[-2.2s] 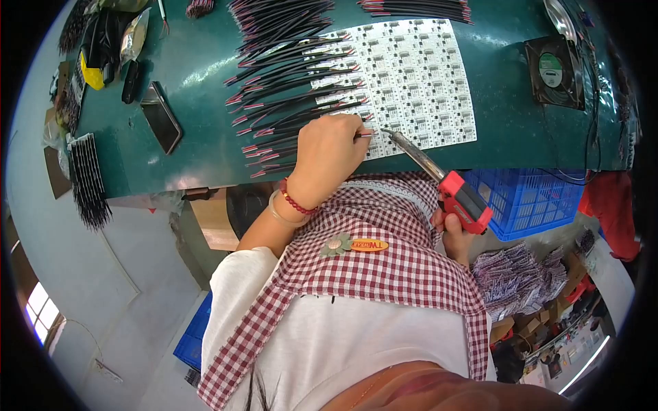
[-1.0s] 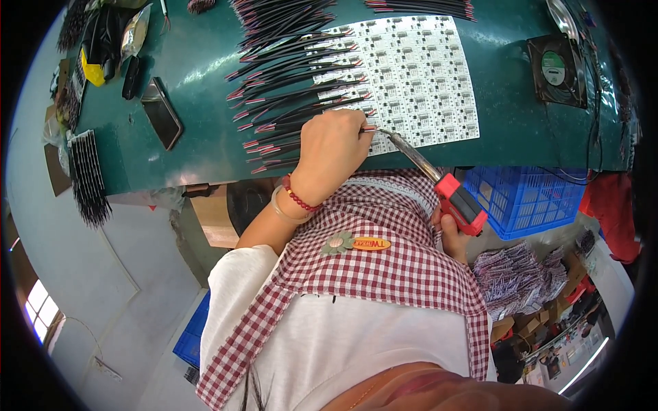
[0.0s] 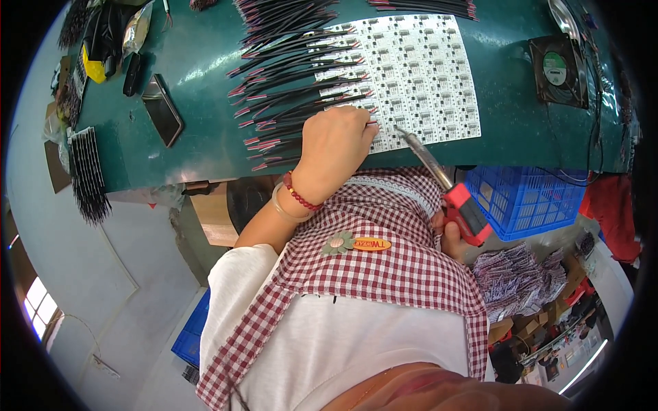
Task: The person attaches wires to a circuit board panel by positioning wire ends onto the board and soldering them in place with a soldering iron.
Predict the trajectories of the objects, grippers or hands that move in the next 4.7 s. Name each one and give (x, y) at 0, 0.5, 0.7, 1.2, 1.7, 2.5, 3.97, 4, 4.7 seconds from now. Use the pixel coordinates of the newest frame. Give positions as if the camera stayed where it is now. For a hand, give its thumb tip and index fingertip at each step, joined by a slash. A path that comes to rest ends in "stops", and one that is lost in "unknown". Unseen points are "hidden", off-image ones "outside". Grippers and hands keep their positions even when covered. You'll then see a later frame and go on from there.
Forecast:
left hand: (377, 130)/(362, 129) (356, 132)/(353, 122) (372, 142)/(369, 136) (375, 143)/(363, 145) stops
right hand: (440, 225)/(438, 214) (457, 224)/(444, 215) (459, 228)/(452, 199) (441, 224)/(436, 220) (435, 226)/(435, 218) (447, 225)/(439, 222) (448, 228)/(439, 220) stops

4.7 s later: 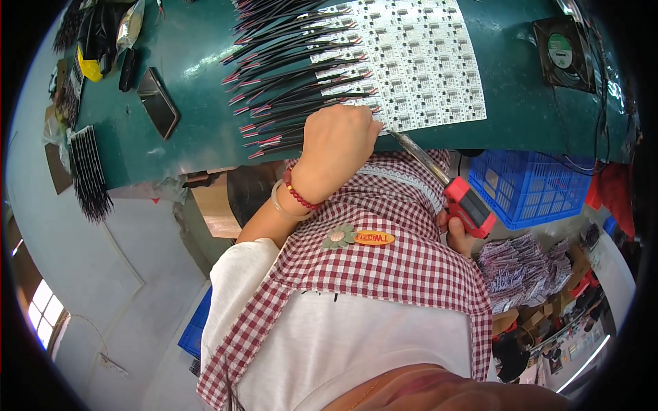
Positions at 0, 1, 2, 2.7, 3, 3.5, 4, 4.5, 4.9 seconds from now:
red soldering gun: (459, 191) (460, 199) (531, 183) (553, 160) (555, 152) (552, 129) (454, 53) (441, 50) (452, 50)
small bunch of black wires with red tips: hidden hidden outside outside outside outside (314, 13) (318, 11) (319, 11)
left hand: (379, 123)/(361, 129) (379, 126)/(361, 130) outside outside outside outside (347, 12)/(338, 13) stops
right hand: (451, 218)/(444, 208) (447, 225)/(444, 215) (524, 211)/(508, 176) (549, 191)/(528, 155) (551, 184)/(529, 148) (555, 165)/(524, 131) (457, 76)/(442, 75) (441, 75)/(433, 91) (451, 79)/(441, 78)

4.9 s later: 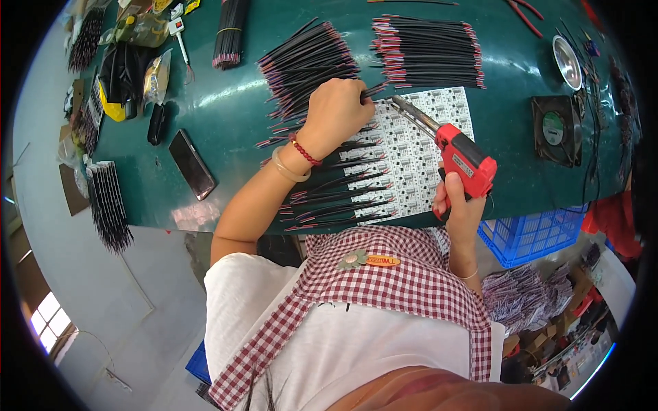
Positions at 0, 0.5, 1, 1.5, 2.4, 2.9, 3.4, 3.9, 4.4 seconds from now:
red soldering gun: (453, 144) (448, 146) (452, 149) (457, 151) (484, 166) (472, 165) (452, 165) (460, 166) (451, 165)
small bunch of black wires with red tips: (344, 101) (346, 101) (348, 101) (349, 102) (348, 118) (342, 118) (351, 117) stops
left hand: (366, 100)/(358, 101) (369, 101)/(363, 98) (370, 102)/(363, 99) (372, 103)/(363, 99) (385, 117)/(381, 116) (377, 119)/(368, 109) (380, 116)/(366, 115) stops
right hand: (450, 172)/(443, 166) (445, 174)/(439, 174) (450, 178)/(443, 170) (453, 179)/(445, 171) (484, 192)/(466, 179) (471, 191)/(457, 181) (449, 193)/(441, 191) (453, 196)/(449, 184) (447, 195)/(442, 191)

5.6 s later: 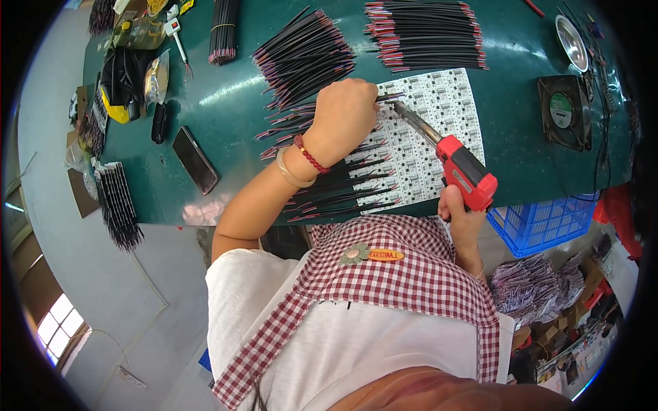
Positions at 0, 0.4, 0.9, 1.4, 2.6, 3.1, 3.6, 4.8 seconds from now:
red soldering gun: (453, 154) (453, 153) (452, 157) (485, 173) (450, 171) (454, 174) (451, 175) (460, 179)
small bunch of black wires with red tips: (350, 105) (346, 106) (348, 106) (329, 88) (344, 122) stops
left hand: (372, 106)/(368, 102) (374, 106)/(366, 103) (374, 106)/(366, 103) (348, 82)/(346, 73) (374, 123)/(367, 116) stops
right hand: (449, 182)/(445, 197) (451, 183)/(446, 179) (441, 191)/(443, 192) (481, 200)/(468, 182) (444, 200)/(439, 195) (447, 203)/(441, 198) (445, 204)/(441, 193) (448, 209)/(448, 197)

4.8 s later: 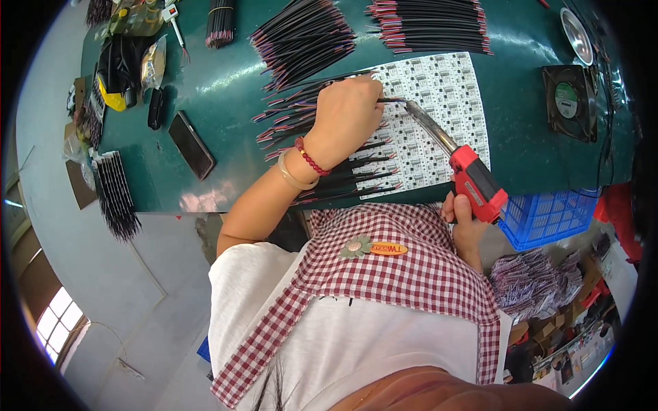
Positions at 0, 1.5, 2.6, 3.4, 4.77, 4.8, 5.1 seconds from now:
red soldering gun: (466, 163) (472, 169) (462, 176) (462, 175) (459, 179) (463, 180) (467, 182)
small bunch of black wires with red tips: (351, 104) (344, 125) (350, 124) (349, 122) (354, 127) stops
left hand: (379, 103)/(373, 99) (377, 118)/(373, 110) (374, 119)/(370, 117) (373, 119)/(370, 117) (376, 125)/(374, 120) stops
right hand: (453, 194)/(453, 182) (471, 197)/(457, 179) (453, 204)/(449, 185) (454, 205)/(448, 186) (448, 207)/(445, 191) (450, 208)/(446, 191) (457, 209)/(448, 207)

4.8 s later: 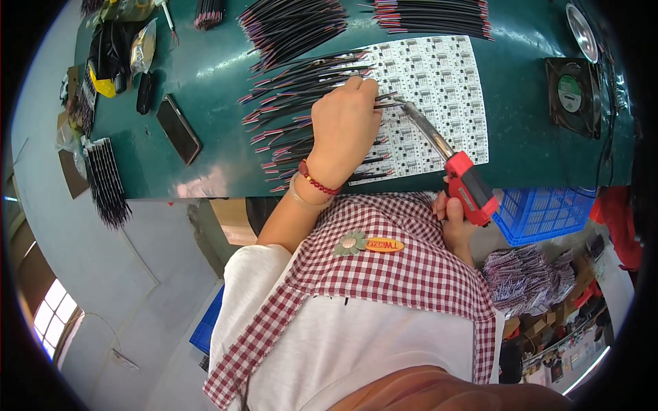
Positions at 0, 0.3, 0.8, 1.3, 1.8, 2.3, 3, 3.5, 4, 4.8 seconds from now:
red soldering gun: (461, 169) (465, 171) (476, 182) (451, 177) (461, 182) (453, 178) (450, 175) (463, 180) (453, 176) (460, 182)
small bunch of black wires with red tips: (347, 109) (344, 109) (346, 115) (347, 115) (347, 117) (347, 117) (347, 117) (345, 118) (346, 119) (348, 122)
left hand: (371, 108)/(369, 102) (372, 106)/(366, 101) (374, 107)/(368, 98) (375, 112)/(365, 115) (374, 113)/(366, 117) (374, 112)/(366, 116) (372, 112)/(364, 113) (371, 112)/(365, 113) (375, 114)/(368, 114) (372, 119)/(366, 120)
right hand: (447, 197)/(443, 180) (455, 198)/(445, 197) (469, 209)/(460, 184) (441, 205)/(439, 193) (449, 210)/(440, 208) (443, 206)/(439, 194) (442, 202)/(436, 205) (457, 212)/(445, 191) (449, 203)/(439, 206) (452, 210)/(443, 204)

